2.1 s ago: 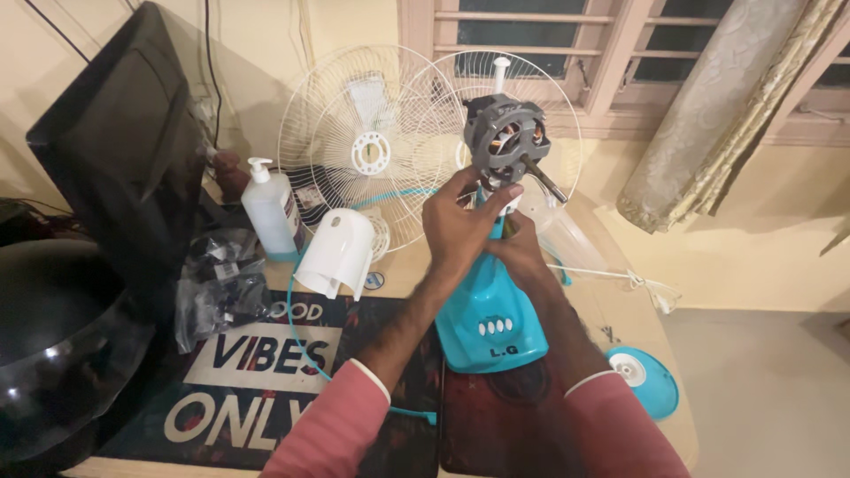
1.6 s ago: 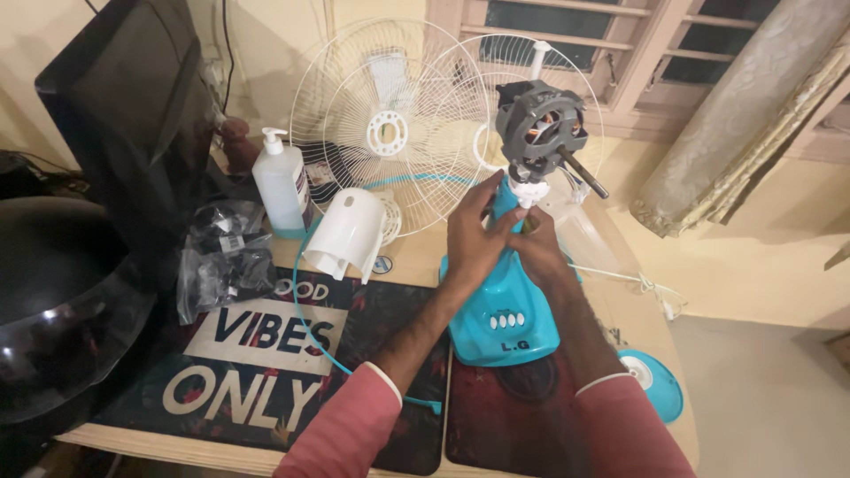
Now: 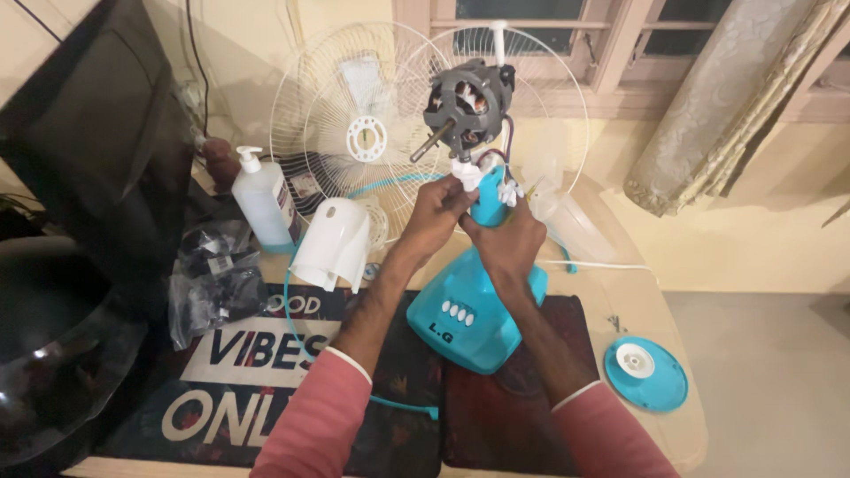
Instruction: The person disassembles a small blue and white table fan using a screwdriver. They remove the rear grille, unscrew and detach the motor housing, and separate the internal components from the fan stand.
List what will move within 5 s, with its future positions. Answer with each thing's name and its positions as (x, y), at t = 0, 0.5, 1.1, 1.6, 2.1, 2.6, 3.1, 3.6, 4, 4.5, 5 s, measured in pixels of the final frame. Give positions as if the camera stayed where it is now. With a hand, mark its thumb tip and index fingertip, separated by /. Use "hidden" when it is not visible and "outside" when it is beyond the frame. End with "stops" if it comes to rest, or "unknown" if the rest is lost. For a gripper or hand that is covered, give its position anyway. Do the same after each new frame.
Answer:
yellow-handled screwdriver: hidden hidden (508, 226) (511, 227) (513, 227) (511, 227) (547, 234) hidden hidden hidden (538, 210)
right hand: (462, 210)/(500, 186) (464, 211)/(499, 196) (475, 215)/(503, 202) (478, 221)/(499, 207) (467, 223)/(497, 207) (469, 222)/(499, 210) (527, 208)/(533, 197) (522, 199)/(521, 211) (522, 194)/(518, 217) (529, 208)/(512, 221) (537, 184)/(515, 210)

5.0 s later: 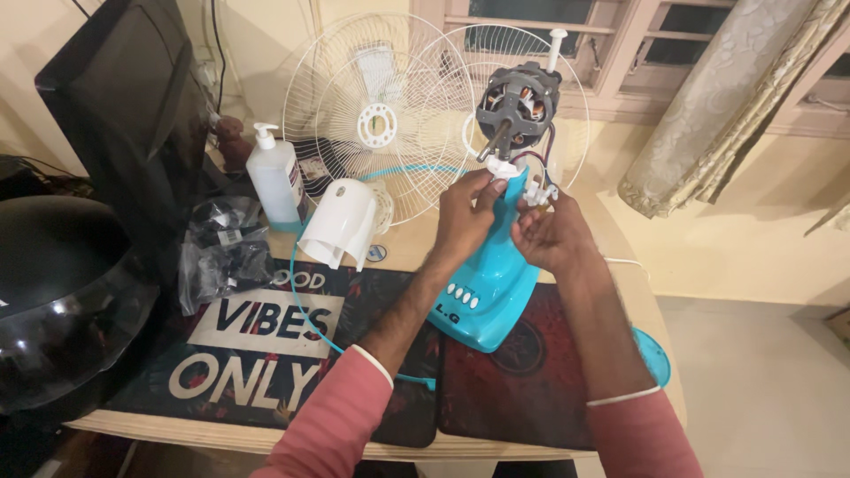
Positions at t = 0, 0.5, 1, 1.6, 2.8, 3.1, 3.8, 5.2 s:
yellow-handled screwdriver: (546, 203) hidden hidden (572, 179) (566, 176) (565, 175) (563, 174) (559, 181)
left hand: (500, 184)/(499, 177) (501, 185)/(503, 181) (504, 187)/(503, 188) (498, 195)/(503, 191) (520, 179)/(509, 185) (513, 172)/(512, 168) (523, 163)/(513, 178) (524, 166)/(502, 162)
right hand: (546, 179)/(524, 202) (546, 179)/(526, 192) (530, 201)/(529, 194) (526, 201)/(540, 192) (544, 181)/(528, 203) (539, 205)/(542, 192) (538, 209)/(544, 179) (536, 205)/(533, 191)

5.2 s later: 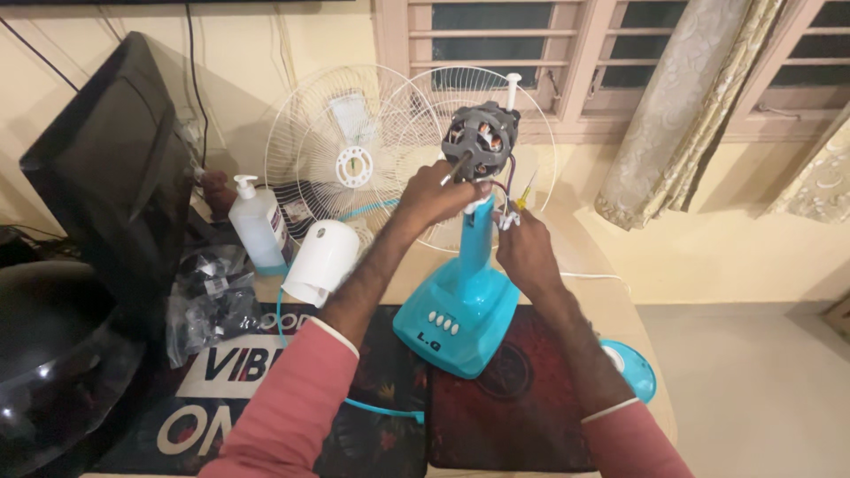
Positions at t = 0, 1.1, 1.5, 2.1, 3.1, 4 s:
yellow-handled screwdriver: (522, 199) (529, 200) (522, 203) hidden hidden (498, 212)
left hand: (487, 188)/(467, 185) (482, 186)/(477, 184) (484, 185)/(473, 188) (483, 185)/(473, 187) (481, 183)/(470, 168) (456, 172)/(459, 182)
right hand: (503, 223)/(499, 211) (486, 222)/(502, 205) (491, 210)/(502, 220) (504, 194)/(492, 219) (505, 216)/(491, 222) (459, 237)/(480, 195)

